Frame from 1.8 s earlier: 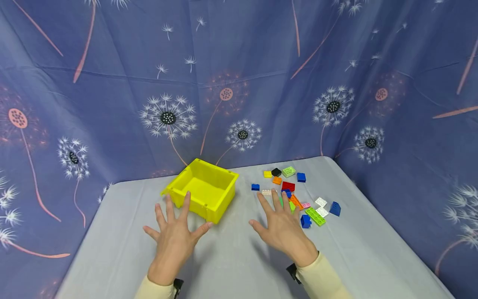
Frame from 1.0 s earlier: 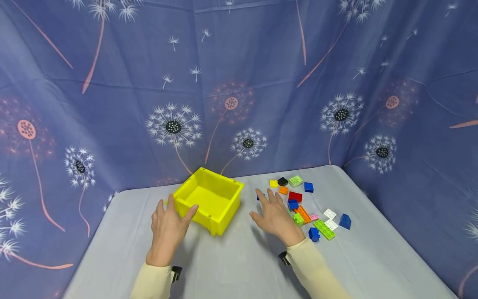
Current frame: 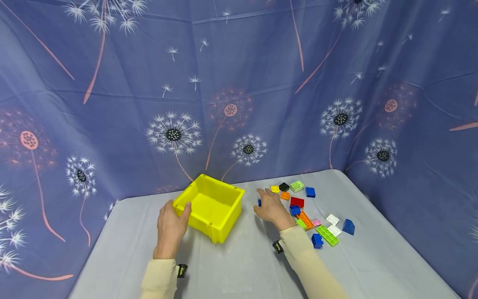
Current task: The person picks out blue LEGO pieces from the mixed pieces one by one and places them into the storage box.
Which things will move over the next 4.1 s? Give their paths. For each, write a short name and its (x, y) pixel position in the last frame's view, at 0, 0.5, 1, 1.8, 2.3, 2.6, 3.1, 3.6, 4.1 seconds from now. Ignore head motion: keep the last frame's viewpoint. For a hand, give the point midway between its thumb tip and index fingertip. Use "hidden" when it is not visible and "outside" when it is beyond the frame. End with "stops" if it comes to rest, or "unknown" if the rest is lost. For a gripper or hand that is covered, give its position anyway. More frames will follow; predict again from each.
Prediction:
small blue LEGO brick: (260, 203) (260, 203) (259, 202) (260, 204) (260, 201) (259, 197) (257, 194) (253, 191) (251, 190)
right hand: (260, 199) (262, 202) (264, 203) (263, 209) (263, 205) (261, 201) (257, 195) (252, 193) (249, 193)

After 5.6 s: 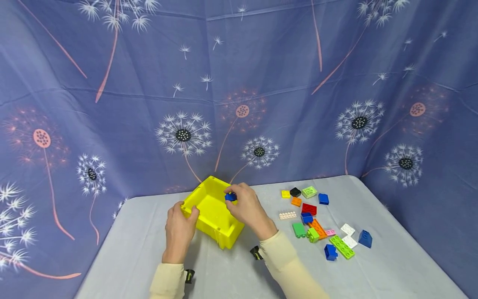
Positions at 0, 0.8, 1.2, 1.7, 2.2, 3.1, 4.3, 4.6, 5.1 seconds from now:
small blue LEGO brick: (231, 197) (226, 221) stops
right hand: (229, 199) (222, 200) (233, 198) (260, 193) (293, 186) (319, 179) (324, 196) (325, 199) (326, 202)

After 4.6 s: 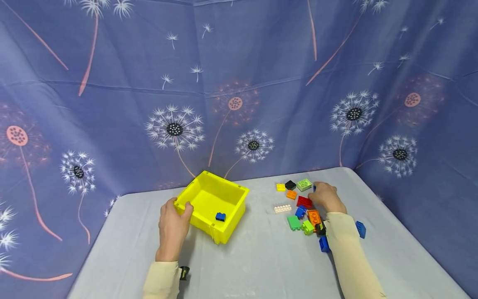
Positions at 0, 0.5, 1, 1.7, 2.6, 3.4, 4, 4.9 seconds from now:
square blue LEGO brick: (314, 189) (315, 191) (316, 191) (319, 185) (320, 174) (317, 169) (310, 167) (300, 167)
right hand: (320, 193) (321, 196) (322, 196) (323, 189) (322, 175) (318, 170) (313, 168) (303, 169)

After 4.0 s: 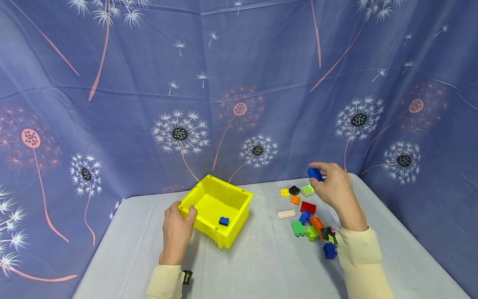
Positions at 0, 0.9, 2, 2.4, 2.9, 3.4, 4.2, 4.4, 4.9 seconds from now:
square blue LEGO brick: (314, 174) (305, 175) (269, 187) (250, 187) (237, 187) (229, 190) (220, 195) (220, 197) (218, 200)
right hand: (317, 173) (307, 174) (268, 188) (248, 188) (235, 188) (227, 191) (218, 197) (218, 199) (218, 202)

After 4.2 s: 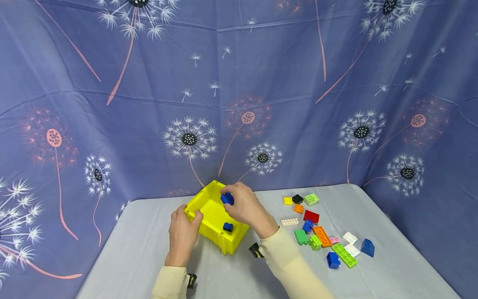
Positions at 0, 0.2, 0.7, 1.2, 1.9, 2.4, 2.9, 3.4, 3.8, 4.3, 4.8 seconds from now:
square blue LEGO brick: (227, 199) (227, 200) (225, 204) (224, 207) (216, 224) stops
right hand: (226, 200) (225, 202) (224, 206) (224, 209) (224, 210) (225, 208) (228, 207) (231, 205) (238, 206) (258, 207) (285, 210)

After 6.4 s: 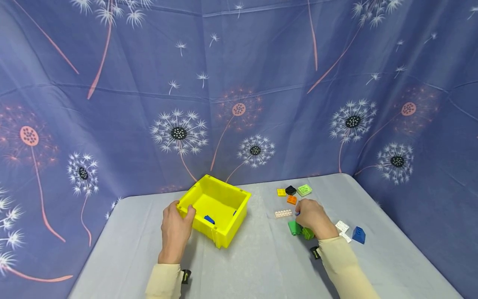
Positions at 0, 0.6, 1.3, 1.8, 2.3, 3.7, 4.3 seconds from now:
chunky blue LEGO brick: (297, 213) (297, 213) (297, 206) (295, 202) (294, 201) (280, 189) (268, 185)
right hand: (305, 219) (304, 217) (300, 209) (297, 203) (296, 200) (283, 187) (271, 182)

